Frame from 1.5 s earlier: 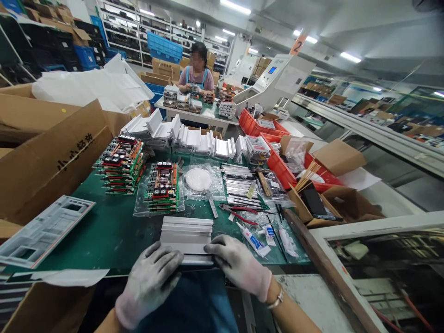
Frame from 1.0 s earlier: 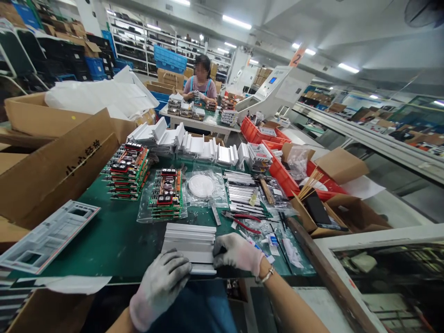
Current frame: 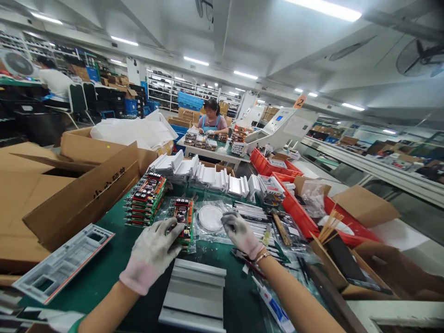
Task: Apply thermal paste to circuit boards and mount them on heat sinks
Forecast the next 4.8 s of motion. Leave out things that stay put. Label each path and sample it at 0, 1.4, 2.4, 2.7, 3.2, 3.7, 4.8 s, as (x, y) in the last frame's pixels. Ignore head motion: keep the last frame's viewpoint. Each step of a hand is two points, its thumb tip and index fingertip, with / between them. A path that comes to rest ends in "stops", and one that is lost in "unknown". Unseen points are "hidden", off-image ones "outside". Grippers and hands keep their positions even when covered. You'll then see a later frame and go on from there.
green circuit board with components: (182, 216) (191, 226) (191, 242) (192, 240) (192, 246) (175, 251) (198, 292)
flat metal paste spatula: (232, 228) (254, 258) (254, 266) (228, 325) (258, 264) (254, 242) (223, 252)
left hand: (176, 237)/(183, 225) (188, 253)/(178, 241) (183, 270)/(177, 259) (184, 268)/(178, 256) (182, 274)/(179, 265) (164, 276)/(157, 273) (148, 302)/(175, 302)
right hand: (226, 226)/(218, 224) (237, 256)/(232, 249) (237, 261)/(232, 255) (216, 328)/(207, 320) (242, 261)/(238, 255) (240, 235)/(233, 228) (230, 281)/(214, 260)

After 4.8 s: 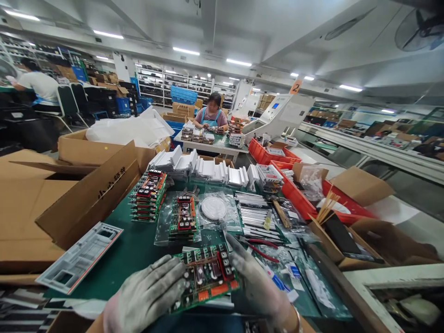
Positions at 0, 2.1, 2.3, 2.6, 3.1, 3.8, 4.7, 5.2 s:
aluminum heat sink: (208, 302) (208, 302) (208, 302) (208, 302) (208, 302) (208, 302) (211, 273) (200, 267)
green circuit board with components: (205, 274) (142, 270) (142, 271) (141, 274) (143, 275) (150, 277) (167, 275) (192, 280)
narrow aluminum bar: hidden hidden hidden hidden hidden (277, 268) (241, 309) (227, 305)
left hand: (162, 284)/(185, 283) (119, 273)/(121, 282) (120, 273)/(119, 281) (123, 272)/(120, 284) (126, 270)/(119, 287) (137, 266)/(122, 288) (146, 288)/(138, 278) (167, 291)/(164, 270)
right hand: (234, 260)/(218, 244) (252, 216)/(255, 213) (252, 219)/(256, 217) (255, 221)/(256, 219) (259, 218)/(258, 219) (271, 286)/(280, 270) (233, 299)/(228, 311) (226, 306)/(225, 284)

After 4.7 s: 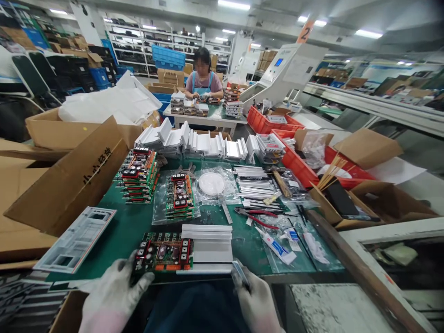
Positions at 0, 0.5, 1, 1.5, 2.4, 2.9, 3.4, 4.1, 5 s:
aluminum heat sink: (208, 249) (195, 245) (194, 245) (194, 246) (195, 252) (195, 257) (194, 259) (196, 238) (193, 277)
green circuit board with components: (164, 253) (191, 255) (192, 254) (192, 254) (194, 263) (194, 267) (194, 268) hidden hidden
gray housing cover: (77, 239) (77, 239) (77, 239) (77, 239) (77, 239) (77, 239) (109, 245) (196, 260) (195, 253)
narrow aluminum bar: (240, 274) (226, 273) (231, 245) (231, 245) (232, 244) hidden hidden hidden hidden
left hand: (145, 266)/(138, 257) (168, 266)/(163, 247) (170, 265)/(172, 239) (169, 266)/(171, 241) (172, 282)/(172, 255) (170, 289)/(167, 255) (77, 275)/(86, 259) (182, 288)/(176, 240) (182, 291)/(177, 251)
right hand: (232, 267)/(227, 276) (225, 275)/(224, 254) (246, 255)/(231, 239) (243, 250)/(235, 246) (243, 257)/(244, 241) (232, 262)/(232, 246) unknown

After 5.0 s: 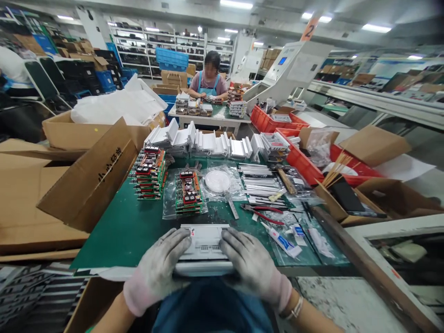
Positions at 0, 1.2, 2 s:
aluminum heat sink: (205, 266) (202, 239) (265, 228)
gray housing cover: (205, 246) (197, 261) (258, 249)
left hand: (194, 278)/(190, 241) (169, 253)/(162, 233) (237, 251)/(227, 217)
right hand: (221, 275)/(216, 247) (193, 258)/(187, 246) (267, 251)/(259, 243)

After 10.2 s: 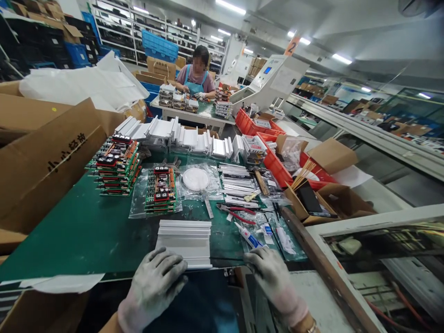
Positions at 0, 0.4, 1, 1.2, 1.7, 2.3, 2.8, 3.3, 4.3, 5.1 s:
green circuit board with components: (162, 184) (162, 184) (162, 184) (162, 184) (162, 184) (160, 183) (162, 182) (164, 193) hidden (147, 214)
flat metal paste spatula: (208, 207) (208, 207) (208, 207) (208, 207) (205, 207) (203, 168) (222, 178) (198, 235) (210, 217) (209, 192)
thin black strip: (228, 260) (199, 258) (197, 259) hidden hidden hidden hidden hidden hidden hidden
left hand: (184, 271)/(188, 267) (181, 267)/(191, 265) (179, 266)/(187, 266) (176, 268)/(183, 263) (157, 205)/(162, 193) (154, 204)/(165, 192) (154, 203)/(153, 193) (157, 219)/(151, 209) unknown
right hand: (252, 260)/(245, 261) (221, 260)/(209, 263) (210, 261)/(209, 256) (213, 232)/(210, 231) (204, 204)/(198, 205) (194, 164)/(193, 164) (212, 165)/(212, 174) (194, 239)/(189, 233) (204, 221)/(199, 218) (204, 192)/(199, 189)

